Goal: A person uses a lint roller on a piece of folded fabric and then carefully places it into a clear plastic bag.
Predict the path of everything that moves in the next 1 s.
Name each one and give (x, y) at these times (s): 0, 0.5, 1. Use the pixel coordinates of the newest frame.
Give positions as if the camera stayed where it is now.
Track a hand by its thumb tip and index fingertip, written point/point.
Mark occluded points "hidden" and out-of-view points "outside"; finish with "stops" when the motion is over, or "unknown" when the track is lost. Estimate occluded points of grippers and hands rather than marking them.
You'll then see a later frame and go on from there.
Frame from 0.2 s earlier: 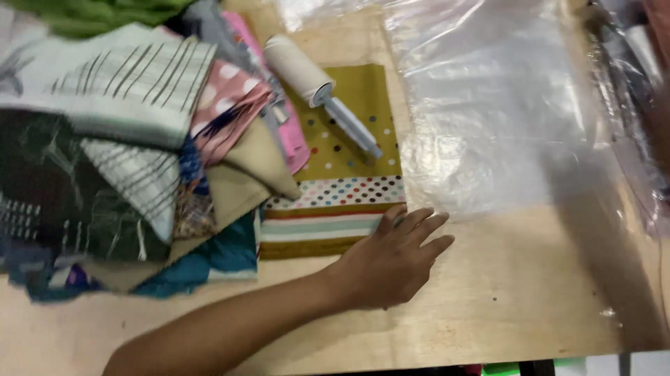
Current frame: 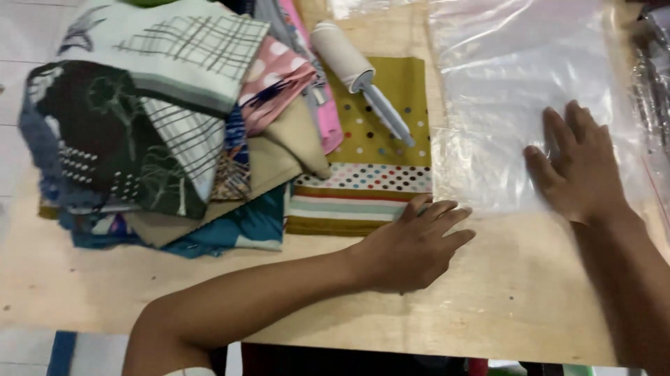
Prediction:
clear plastic bag: (527, 110) (532, 220) (553, 248)
left hand: (446, 256)/(468, 235) (436, 224)/(452, 223) (232, 116)/(189, 107)
right hand: (530, 151)/(549, 109) (497, 168)/(509, 140) (449, 185)/(445, 165)

